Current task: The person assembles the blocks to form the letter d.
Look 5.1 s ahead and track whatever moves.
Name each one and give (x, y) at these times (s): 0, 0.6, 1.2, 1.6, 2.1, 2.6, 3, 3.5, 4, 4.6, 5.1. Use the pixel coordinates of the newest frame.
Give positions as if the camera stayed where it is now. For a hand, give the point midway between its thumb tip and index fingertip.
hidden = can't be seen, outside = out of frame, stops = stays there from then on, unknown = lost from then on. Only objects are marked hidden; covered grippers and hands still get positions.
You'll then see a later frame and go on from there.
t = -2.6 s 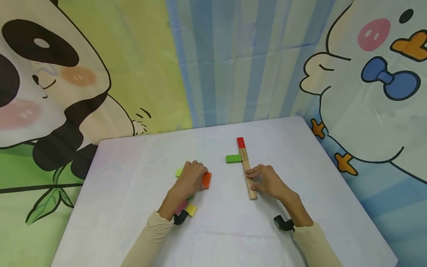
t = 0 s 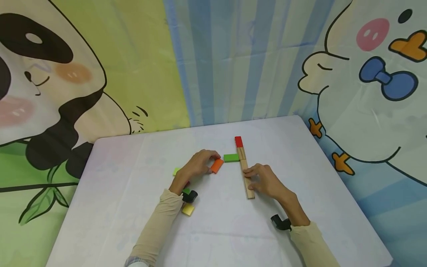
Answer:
lime green rectangular block: (177, 172) (177, 172) (177, 172) (177, 172) (181, 172) (184, 167) (193, 167) (198, 176) (205, 180) (207, 182) (209, 182)
left hand: (214, 166) (215, 165) (201, 164) (181, 168) (180, 171) (186, 166) (193, 168) (198, 177) (204, 182) (205, 183) (207, 183)

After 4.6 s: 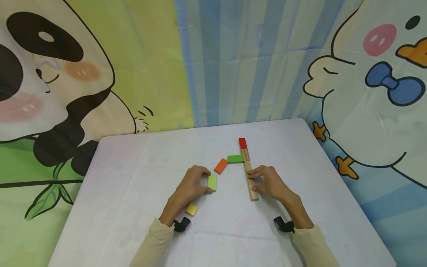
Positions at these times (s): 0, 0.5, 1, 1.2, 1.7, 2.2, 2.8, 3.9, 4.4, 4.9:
magenta rectangular block: (187, 184) (187, 184) (187, 184) (187, 184) (187, 184) (187, 184) (187, 184) (190, 178) (198, 178) (200, 194)
left hand: (209, 184) (211, 184) (213, 183) (213, 183) (213, 182) (214, 182) (198, 180) (190, 177) (199, 182) (199, 195)

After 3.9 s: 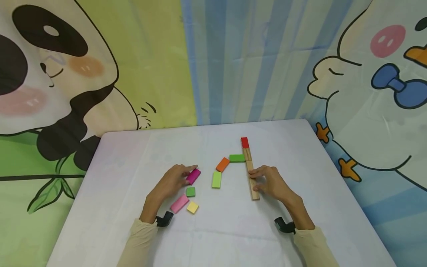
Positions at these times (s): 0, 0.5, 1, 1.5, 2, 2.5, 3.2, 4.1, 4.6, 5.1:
magenta rectangular block: (193, 177) (201, 176) (203, 192) (184, 200) (207, 203) (215, 206) (225, 200) (229, 196) stops
small green square block: (191, 192) (191, 192) (184, 195) (176, 199) stops
small yellow square block: (193, 208) (193, 208) (193, 208) (181, 216) hidden hidden (181, 215) stops
left hand: (191, 175) (200, 180) (200, 193) (183, 203) (204, 205) (211, 209) (222, 206) (227, 203) stops

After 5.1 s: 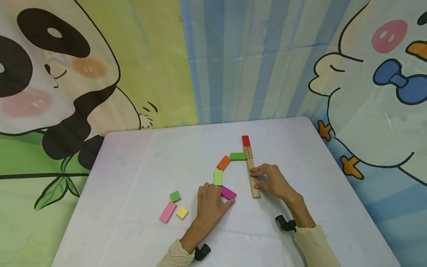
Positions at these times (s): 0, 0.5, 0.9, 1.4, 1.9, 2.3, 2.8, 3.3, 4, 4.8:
pink rectangular block: (167, 212) (167, 212) (167, 212) (167, 212) (167, 212) (167, 212) (167, 212) (169, 214) (176, 231) (210, 227)
left hand: (227, 199) (226, 200) (225, 199) (224, 198) (222, 197) (196, 188) (167, 207) (167, 214) (173, 235) (204, 224)

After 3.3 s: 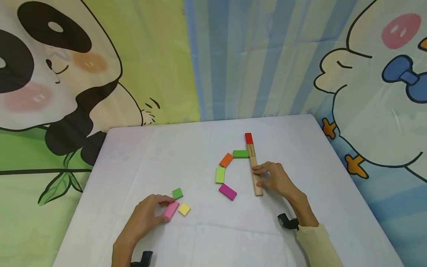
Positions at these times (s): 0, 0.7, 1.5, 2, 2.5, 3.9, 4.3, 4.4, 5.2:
pink rectangular block: (171, 211) (179, 229) (212, 225) (230, 224) (240, 221) (245, 209) (246, 205) (246, 205) (246, 199)
left hand: (169, 212) (175, 232) (206, 222) (226, 226) (233, 223) (239, 209) (240, 205) (240, 205) (240, 199)

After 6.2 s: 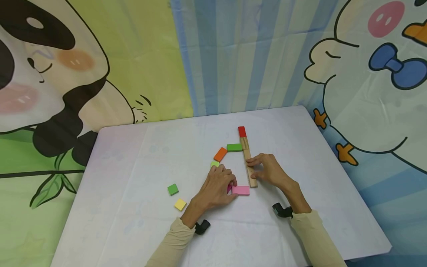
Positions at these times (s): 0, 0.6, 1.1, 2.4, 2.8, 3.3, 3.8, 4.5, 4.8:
small green square block: (173, 189) (173, 189) (173, 189) (173, 189) (172, 189) (172, 188) (175, 185) (237, 189) (240, 190)
left hand: (234, 190) (218, 175) (211, 170) (217, 173) (198, 180) (170, 190) (174, 187) (236, 191) (239, 192)

